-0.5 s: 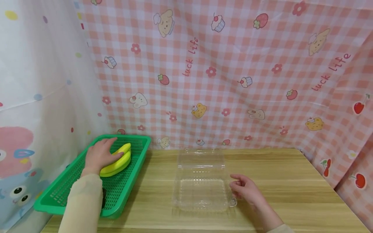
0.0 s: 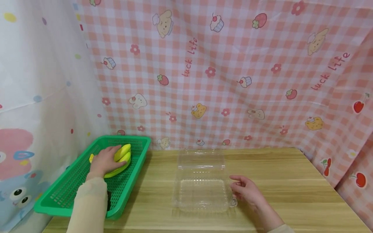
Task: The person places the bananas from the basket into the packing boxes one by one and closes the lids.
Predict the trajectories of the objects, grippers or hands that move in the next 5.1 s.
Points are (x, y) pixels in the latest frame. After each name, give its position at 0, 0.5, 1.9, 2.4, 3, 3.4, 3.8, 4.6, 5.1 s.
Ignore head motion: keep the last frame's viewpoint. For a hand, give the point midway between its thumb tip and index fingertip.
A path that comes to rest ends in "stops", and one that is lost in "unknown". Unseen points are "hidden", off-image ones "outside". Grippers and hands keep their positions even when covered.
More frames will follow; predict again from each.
bunch of yellow bananas: (117, 163) (117, 163) (118, 163) (117, 158) (121, 146) (131, 141) (154, 142) (190, 163) (204, 176)
left hand: (126, 152) (127, 157) (126, 159) (123, 152) (127, 143) (137, 139) (157, 142) (190, 162) (204, 174)

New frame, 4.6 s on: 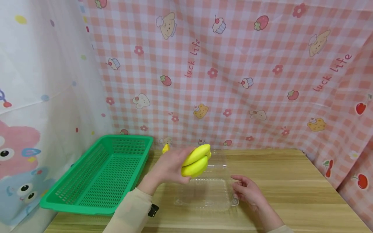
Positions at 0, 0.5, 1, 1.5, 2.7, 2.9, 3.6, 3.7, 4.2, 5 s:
bunch of yellow bananas: (192, 162) (205, 175) (209, 182) (210, 185) (208, 190) stops
left hand: (192, 161) (205, 174) (209, 179) (210, 182) (208, 175) (198, 166) (178, 157) (176, 156) stops
right hand: (229, 177) (230, 178) (229, 178) (229, 178) (230, 177) (232, 176) (234, 167) (233, 166) (232, 160) (228, 157)

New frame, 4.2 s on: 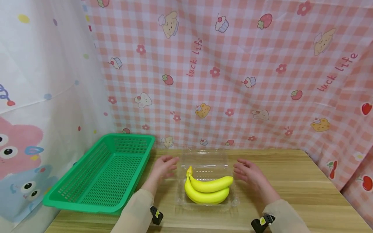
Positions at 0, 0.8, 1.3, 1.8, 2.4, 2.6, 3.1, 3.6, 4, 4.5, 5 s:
left hand: (175, 155) (176, 156) (177, 156) (178, 153) (178, 149) (177, 148) (179, 149) (178, 154) (178, 158) (177, 163) (177, 169)
right hand: (234, 160) (230, 157) (227, 157) (228, 154) (229, 149) (228, 148) (229, 151) (230, 155) (230, 159) (231, 164) (233, 169)

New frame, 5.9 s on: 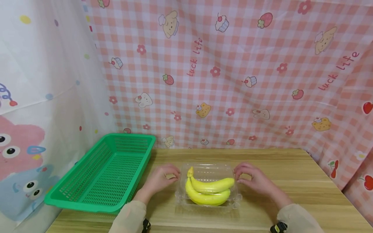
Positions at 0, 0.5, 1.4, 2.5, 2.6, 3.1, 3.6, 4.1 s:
left hand: (179, 177) (178, 177) (178, 180) (177, 184) (177, 185) (178, 189) stops
right hand: (233, 178) (234, 178) (234, 181) (235, 184) (234, 184) (232, 190) stops

